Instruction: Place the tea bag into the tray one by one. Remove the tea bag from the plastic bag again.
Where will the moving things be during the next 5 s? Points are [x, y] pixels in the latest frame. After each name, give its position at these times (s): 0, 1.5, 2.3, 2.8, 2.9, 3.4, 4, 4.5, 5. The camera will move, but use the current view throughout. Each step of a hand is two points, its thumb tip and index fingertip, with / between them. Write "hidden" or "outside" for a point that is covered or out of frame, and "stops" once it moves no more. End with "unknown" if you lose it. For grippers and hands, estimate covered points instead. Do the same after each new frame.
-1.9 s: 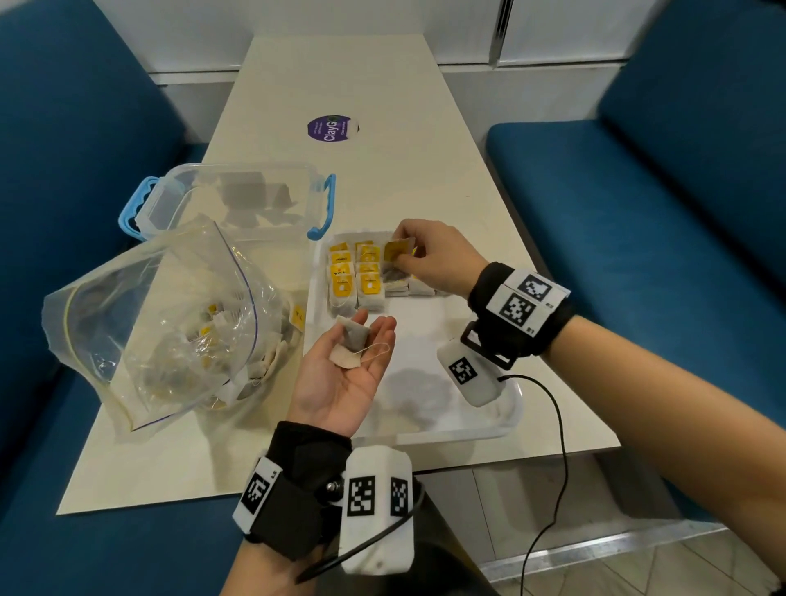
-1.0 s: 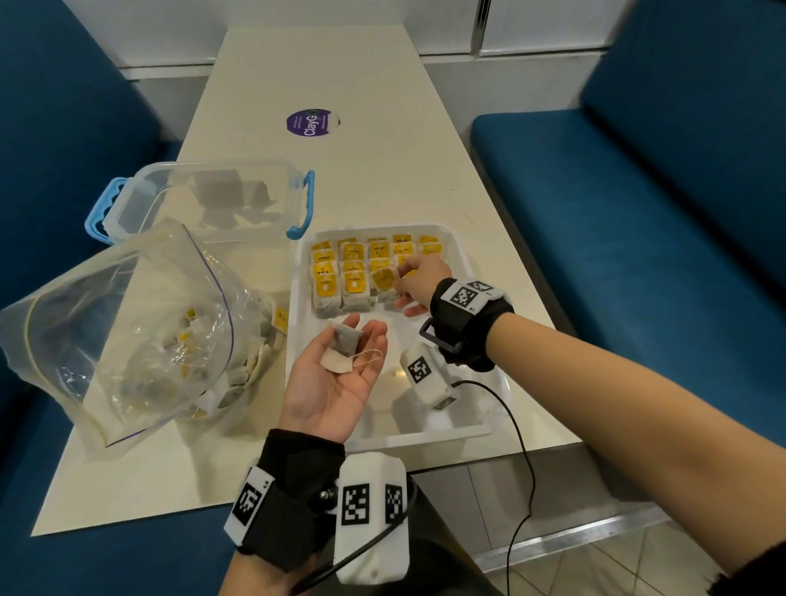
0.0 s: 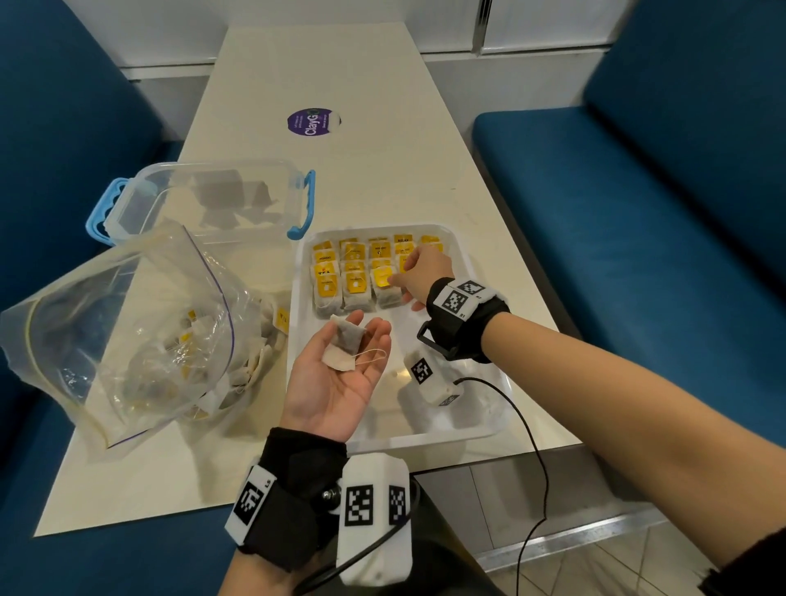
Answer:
tea bag with yellow tag: [345, 339] hidden hidden hidden hidden hidden [408, 284] stops
clear plastic zip bag: [141, 339] [141, 339] [141, 339] [141, 339] [141, 339] [141, 339] [141, 339] [141, 339] [187, 320]

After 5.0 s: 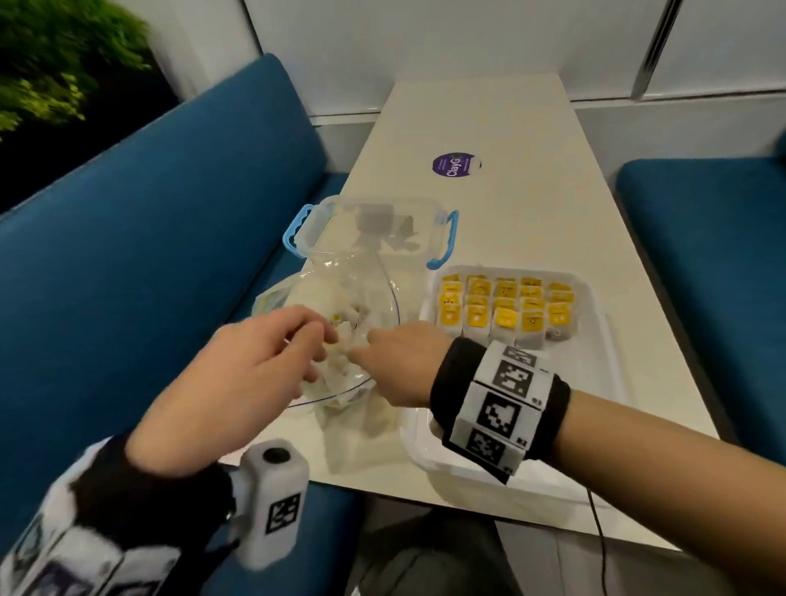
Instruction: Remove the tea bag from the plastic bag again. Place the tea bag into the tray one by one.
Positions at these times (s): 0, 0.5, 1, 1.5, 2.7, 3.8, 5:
clear plastic zip bag: [332, 322] [347, 318] [349, 326] [342, 324] [348, 333] [320, 349] [320, 349]
bunch of tea bags: hidden hidden hidden hidden [324, 322] [321, 330] [408, 393]
left hand: [332, 317]/[352, 347] [358, 334]/[349, 324] [355, 335]/[354, 327] [350, 339]/[344, 335] [317, 309]/[324, 293] [319, 306]/[337, 323] [409, 334]/[425, 310]
right hand: [376, 370]/[354, 353] [398, 354]/[381, 364] [399, 354]/[378, 354] [388, 355]/[371, 355] [396, 341]/[385, 349] [345, 326]/[344, 313] [410, 400]/[380, 355]

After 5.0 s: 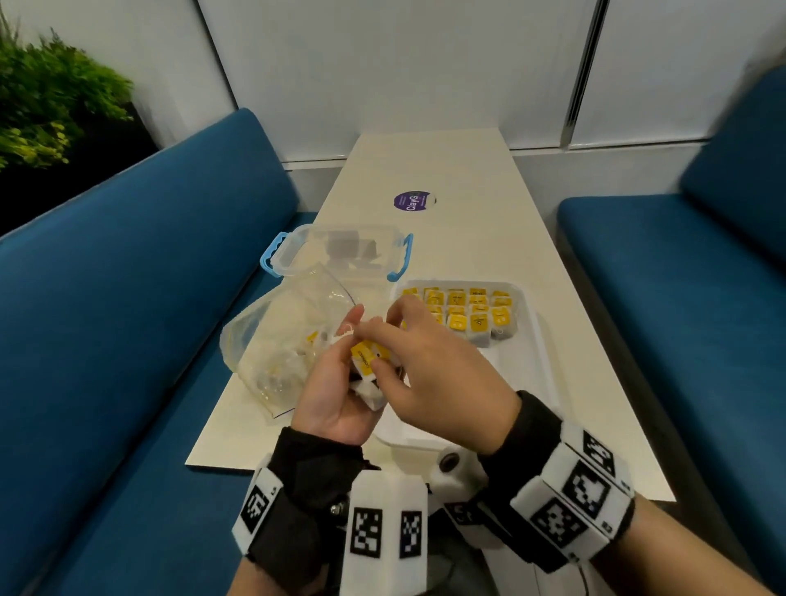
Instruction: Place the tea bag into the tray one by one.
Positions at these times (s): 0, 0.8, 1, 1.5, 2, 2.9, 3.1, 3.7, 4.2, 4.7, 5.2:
bunch of tea bags: [368, 366] [441, 375] [435, 371] [419, 377] [418, 396] [434, 408] [436, 413] stops
tea bag with yellow tag: hidden [445, 346] [453, 337] [468, 341] [508, 317] [506, 329] stops
left hand: [367, 317]/[380, 300] [446, 339]/[467, 345] [440, 339]/[457, 345] [442, 343]/[444, 351] [445, 360]/[445, 370] [463, 363]/[463, 384] [450, 370]/[463, 385] [451, 370]/[465, 384] [447, 371]/[462, 385] [449, 375]/[464, 388] [452, 375]/[466, 390]
right hand: [366, 355]/[343, 325] [439, 345]/[434, 334] [440, 339]/[439, 327] [451, 325]/[449, 317] [512, 302]/[514, 303] [513, 321]/[512, 319] [509, 321]/[511, 317] [504, 317]/[501, 314] [506, 314]/[506, 314] [506, 322]/[509, 315] [511, 323]/[514, 315]

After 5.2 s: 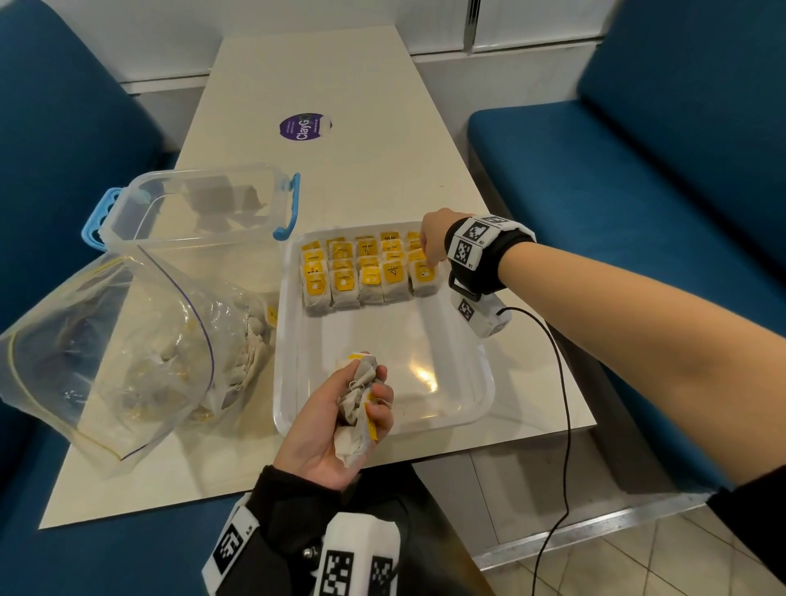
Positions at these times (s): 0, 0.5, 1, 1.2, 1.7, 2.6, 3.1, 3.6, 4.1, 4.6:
bunch of tea bags: [356, 408] [326, 380] [307, 372] [302, 367] [306, 361] [306, 340] [311, 352] [310, 359] [311, 359] [303, 369]
tea bag with yellow tag: hidden hidden hidden [304, 351] [313, 325] [348, 258] [359, 238] [357, 243] [352, 261] [332, 265]
left hand: [367, 353]/[384, 370] [327, 333]/[348, 335] [315, 333]/[334, 339] [319, 333]/[326, 339] [317, 333]/[339, 318] [306, 311]/[344, 305] [315, 327]/[343, 329] [315, 332]/[339, 333] [313, 334]/[338, 336] [303, 342]/[328, 340]
right hand: [430, 268]/[433, 258] [317, 351]/[322, 334] [316, 373]/[307, 362] [309, 359]/[299, 349] [319, 350]/[307, 334] [332, 285]/[327, 264] [353, 269]/[366, 241] [364, 253]/[364, 233] [349, 246]/[355, 245] [335, 254]/[341, 254]

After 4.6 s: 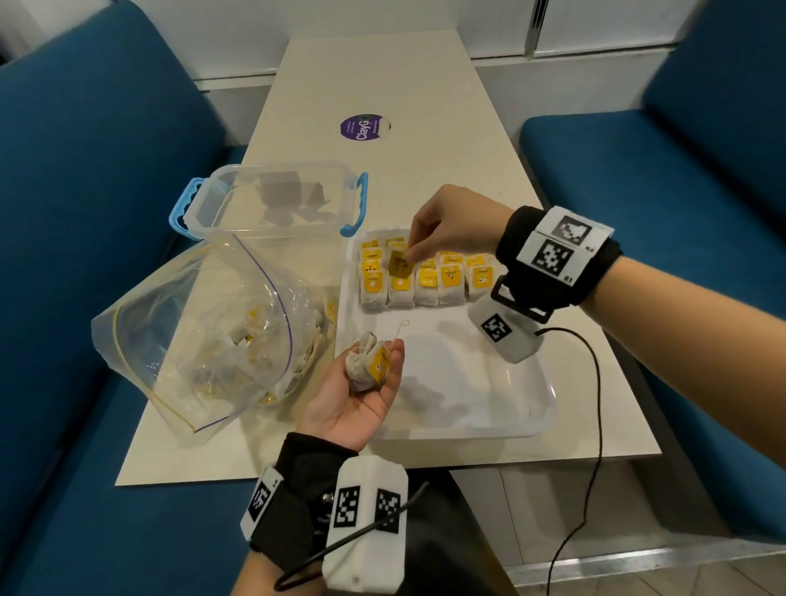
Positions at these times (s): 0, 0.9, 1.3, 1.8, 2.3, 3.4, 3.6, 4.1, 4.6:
bunch of tea bags: [367, 364] [362, 372] [363, 372] [364, 375] [369, 374] [362, 351] [369, 347] [372, 349] [376, 360]
tea bag with yellow tag: [399, 264] [383, 271] [378, 297] [371, 309] stops
tea bag with yellow tag: hidden hidden hidden hidden hidden hidden hidden [394, 304] [402, 267]
left hand: [368, 337]/[393, 338] [359, 346]/[380, 343] [357, 344]/[382, 345] [361, 344]/[385, 348] [366, 344]/[388, 348] [358, 323]/[386, 314] [360, 317]/[396, 310] [364, 319]/[397, 312] [371, 331]/[393, 334]
right hand: [405, 254]/[409, 254] [392, 271]/[383, 265] [383, 308]/[381, 299] [376, 315]/[384, 316] [376, 308]/[386, 316] [358, 347]/[356, 327] [379, 354]/[370, 332] [401, 304]/[397, 300] [402, 271]/[405, 261]

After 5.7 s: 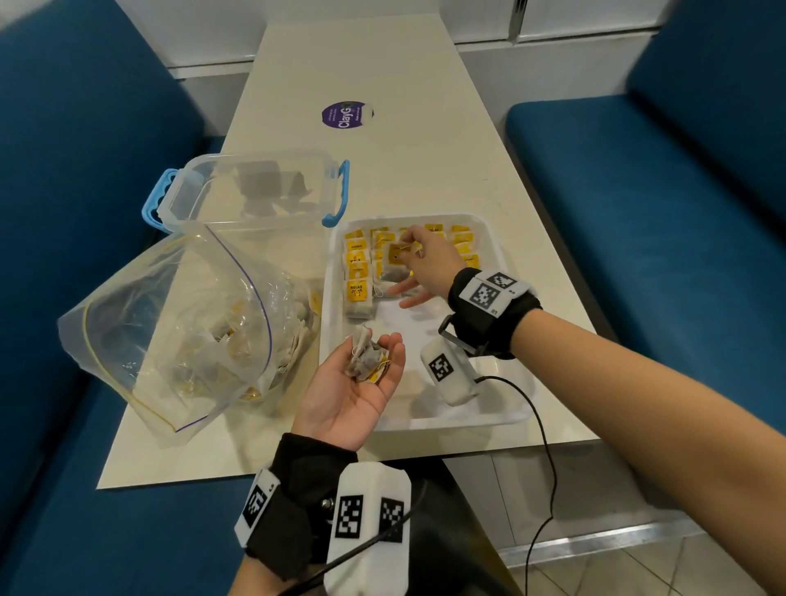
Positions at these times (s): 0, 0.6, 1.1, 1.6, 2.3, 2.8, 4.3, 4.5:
bunch of tea bags: [367, 356] [365, 356] [360, 352] [360, 352] [365, 326] [369, 325] [379, 335] [375, 336]
tea bag with yellow tag: [397, 261] [387, 292] [384, 291] [385, 290] [386, 284] stops
tea bag with yellow tag: hidden hidden hidden hidden hidden hidden [412, 309] [415, 290]
left hand: [361, 328]/[381, 329] [360, 329]/[378, 331] [355, 325]/[373, 328] [353, 324]/[373, 327] [353, 299]/[386, 293] [359, 304]/[393, 299] [372, 311]/[406, 299] [368, 310]/[400, 295]
right hand: [401, 251]/[395, 244] [399, 300]/[400, 288] [395, 293]/[400, 286] [385, 287]/[400, 282] [377, 341]/[373, 316] [381, 325]/[382, 327] [405, 309]/[403, 286] [412, 301]/[435, 267]

